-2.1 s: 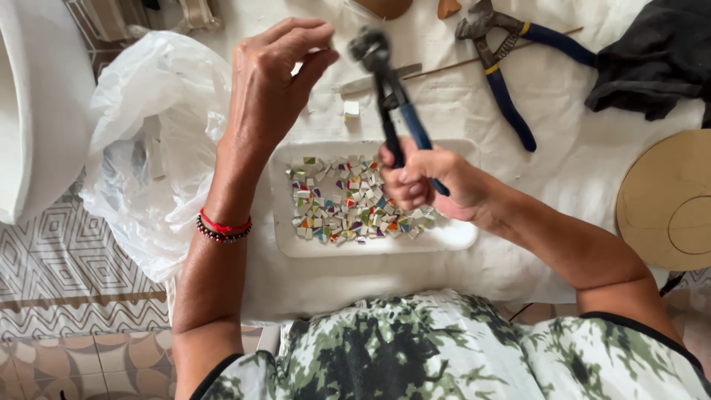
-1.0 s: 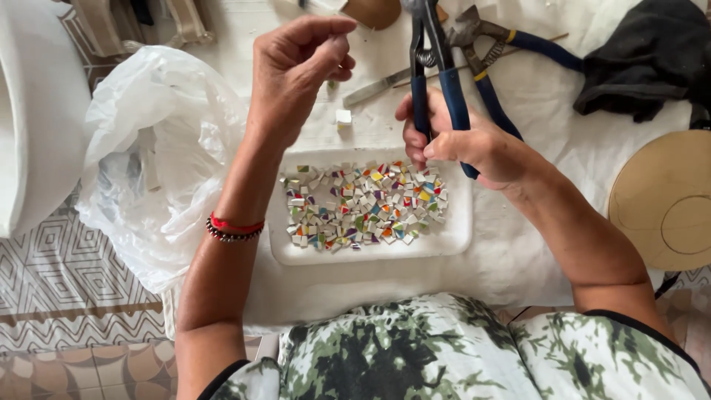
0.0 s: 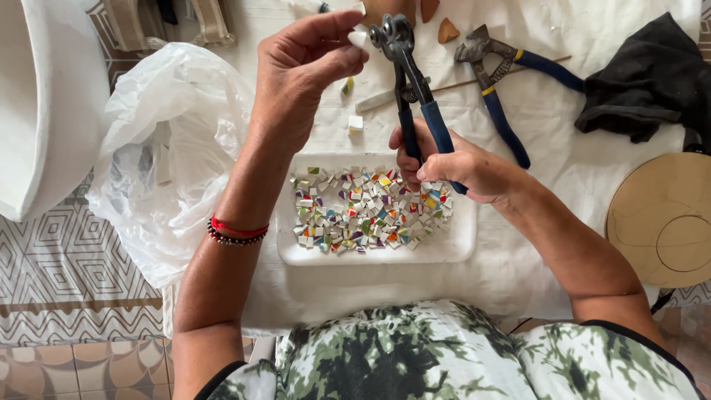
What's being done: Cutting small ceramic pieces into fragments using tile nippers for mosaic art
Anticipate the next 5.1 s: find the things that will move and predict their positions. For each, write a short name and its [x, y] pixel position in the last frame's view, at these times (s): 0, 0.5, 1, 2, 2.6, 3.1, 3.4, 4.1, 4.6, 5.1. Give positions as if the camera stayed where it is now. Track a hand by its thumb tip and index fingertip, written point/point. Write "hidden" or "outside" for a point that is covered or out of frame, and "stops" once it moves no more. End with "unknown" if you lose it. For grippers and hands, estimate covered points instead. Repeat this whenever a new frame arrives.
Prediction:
blue-handled wheeled tile nippers: [411, 86] [411, 87] [408, 89] [403, 94] [402, 93] [404, 92] [402, 91] [401, 95] [399, 94] [406, 87]
left hand: [360, 53]/[360, 17] [362, 52]/[359, 28] [372, 54]/[360, 32] [367, 43]/[368, 32] [365, 43]/[367, 32] [362, 57]/outside [370, 50]/[369, 26] [370, 50]/[368, 31] [365, 53]/[364, 30] [367, 48]/[370, 19]
right hand: [426, 177]/[397, 152] [424, 178]/[395, 151] [425, 180]/[395, 154] [427, 187]/[399, 164] [426, 182]/[407, 166] [427, 181]/[408, 163] [429, 182]/[406, 163] [427, 184]/[405, 163] [422, 181]/[418, 163] [437, 177]/[417, 159]

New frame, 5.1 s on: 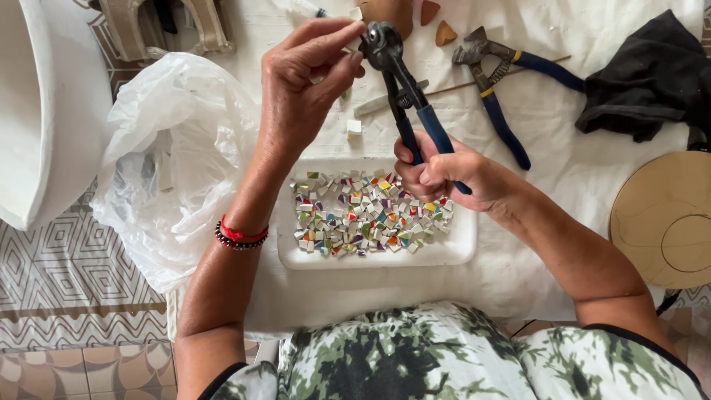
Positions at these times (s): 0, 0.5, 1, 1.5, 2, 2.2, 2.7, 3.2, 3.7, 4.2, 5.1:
blue-handled wheeled tile nippers: [402, 91] [401, 96] [400, 99] [399, 101] [398, 101] [397, 101] [401, 97] [415, 82] [410, 88] [397, 98] [398, 101]
left hand: [362, 54]/[364, 25] [361, 59]/[372, 27] [360, 55]/[374, 32] [357, 54]/[373, 38] [358, 54]/[375, 42] [356, 54]/[373, 43] [355, 56]/[374, 27] [333, 37]/[347, 6] [354, 48]/[351, 32] [359, 48]/[358, 45] [364, 61]/[357, 28]
right hand: [434, 180]/[415, 162] [436, 188]/[402, 168] [432, 192]/[399, 170] [429, 193]/[401, 169] [418, 187]/[409, 168] [412, 191]/[411, 169] [426, 187]/[412, 167] [433, 177]/[418, 157] [431, 181]/[414, 159] [425, 190]/[400, 168] [421, 190]/[404, 169]

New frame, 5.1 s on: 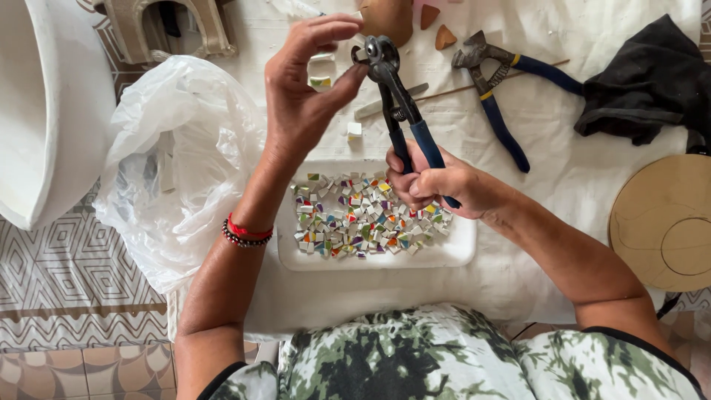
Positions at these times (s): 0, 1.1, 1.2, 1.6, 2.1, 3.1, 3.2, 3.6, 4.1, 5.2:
blue-handled wheeled tile nippers: [398, 104] [393, 110] [392, 110] [395, 114] [396, 110] [427, 104] [433, 100] [485, 73] [462, 70] [450, 78]
small square white ceramic piece: [354, 130] [354, 130] [354, 130] [354, 130] [354, 130] [354, 130] [354, 130] [348, 122] [365, 95] [371, 87]
left hand: [365, 65]/[357, 32] [359, 70]/[354, 65] [361, 70]/[355, 66] [363, 71]/[358, 64] [362, 72]/[359, 62] [356, 160]/[369, 171] [358, 184]/[371, 185] [352, 134]/[357, 115] [361, 88]/[363, 83] [384, 99]/[377, 73]
right hand: [421, 192]/[404, 172] [415, 196]/[403, 177] [413, 196]/[403, 178] [417, 203]/[406, 181] [417, 199]/[405, 179] [481, 174]/[423, 185] [491, 172]/[420, 185] [493, 176]/[435, 146] [479, 162]/[428, 147] [468, 170]/[420, 154]

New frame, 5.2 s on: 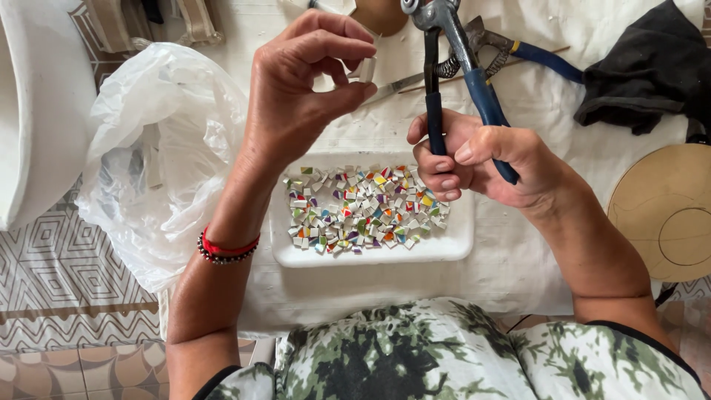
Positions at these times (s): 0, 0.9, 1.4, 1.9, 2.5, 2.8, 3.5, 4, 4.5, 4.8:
blue-handled wheeled tile nippers: [449, 61] [564, 25] [577, 27] [506, 40] [467, 50] [468, 48] [454, 53] [451, 58] [444, 60] [442, 62]
small square white ceramic piece: [366, 70] hidden hidden [345, 98] stops
larger curved white ceramic shard: [278, 59] [278, 59] [278, 59] [283, 58] [289, 57] [311, 61] [288, 33] [284, 50] [295, 52] [311, 39]
left hand: [379, 84]/[372, 56] [370, 88]/[359, 67] [377, 40]/[394, 50] [318, 36]/[327, 37] [309, 88]/[293, 89] [325, 72]/[309, 56] [296, 46]/[299, 38] [261, 48]/[265, 26] [297, 57]/[309, 43] [324, 51]/[318, 34]
right hand: [468, 158]/[418, 143] [508, 115]/[498, 84] [516, 130]/[511, 89] [481, 130]/[467, 94] [453, 144]/[437, 111] [454, 143]/[436, 112] [446, 147]/[429, 118] [443, 150]/[428, 122] [439, 152]/[424, 124] [438, 154]/[421, 126]

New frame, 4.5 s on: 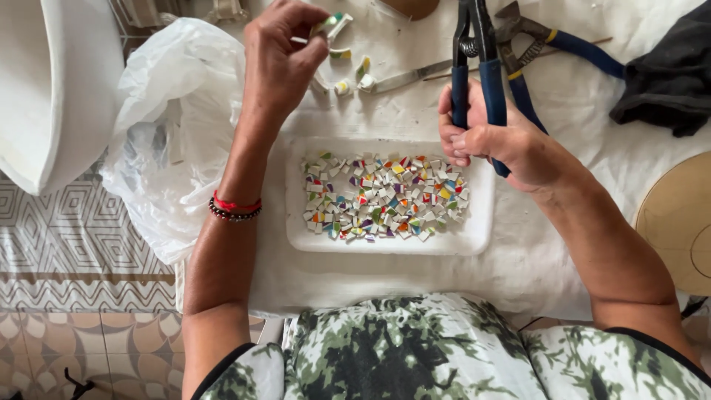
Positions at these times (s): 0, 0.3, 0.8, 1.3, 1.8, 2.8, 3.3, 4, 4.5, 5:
blue-handled wheeled tile nippers: [473, 47] [471, 49] [468, 51] [460, 58] [429, 80] [409, 94] [412, 94] [410, 96] [404, 99] [403, 99]
larger curved white ceramic shard: [319, 33] [336, 19] [357, 28] [365, 23] [359, 19] [362, 30] [367, 30] [365, 35] stops
left hand: [321, 39]/[334, 25] [348, 33]/[343, 15] [360, 33]/[364, 23] [357, 31]/[362, 0] [366, 48]/outside [369, 56]/[361, 6] [374, 59]/[363, 0] [369, 59]/[365, 16] [368, 59]/[361, 20] [365, 65]/[361, 23]
right hand: [461, 143]/[447, 113] [459, 146]/[444, 116] [459, 149]/[442, 119] [454, 155]/[439, 127] [440, 177]/[418, 152] [434, 185]/[425, 166] [435, 187]/[422, 166] [433, 188]/[422, 164] [434, 193]/[416, 175] [434, 190]/[420, 170]

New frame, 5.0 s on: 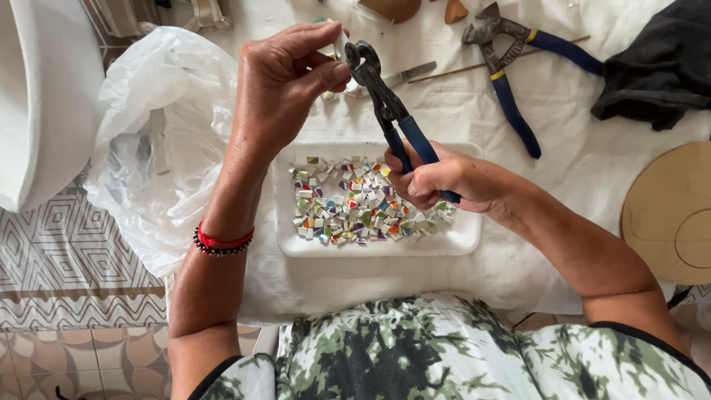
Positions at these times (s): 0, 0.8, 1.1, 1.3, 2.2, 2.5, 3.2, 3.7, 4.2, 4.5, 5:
blue-handled wheeled tile nippers: [387, 103] [386, 108] [384, 106] [383, 106] [383, 108] [385, 106] [410, 97] [487, 24] [461, 67] [470, 63] [418, 103]
larger curved white ceramic shard: [341, 43] [343, 49] [342, 49] [341, 50] [340, 51] [342, 47] [349, 43] [310, 24] [306, 21] [335, 40] [362, 53]
left hand: [347, 71]/[341, 29] [350, 74]/[345, 31] [350, 74]/[343, 34] [351, 73]/[343, 35] [346, 76]/[344, 37] [347, 70]/[343, 29] [366, 74]/[341, 13] [330, 47]/[297, 20] [322, 39]/[289, 16] [352, 68]/[326, 26] [371, 76]/[353, 19]
right hand: [421, 193]/[406, 173] [423, 200]/[395, 180] [420, 197]/[398, 178] [422, 198]/[398, 179] [416, 197]/[405, 176] [418, 197]/[402, 176] [411, 175]/[383, 130] [544, 106]/[426, 70] [473, 137]/[407, 98] [441, 124]/[440, 125] [408, 178]/[412, 161]

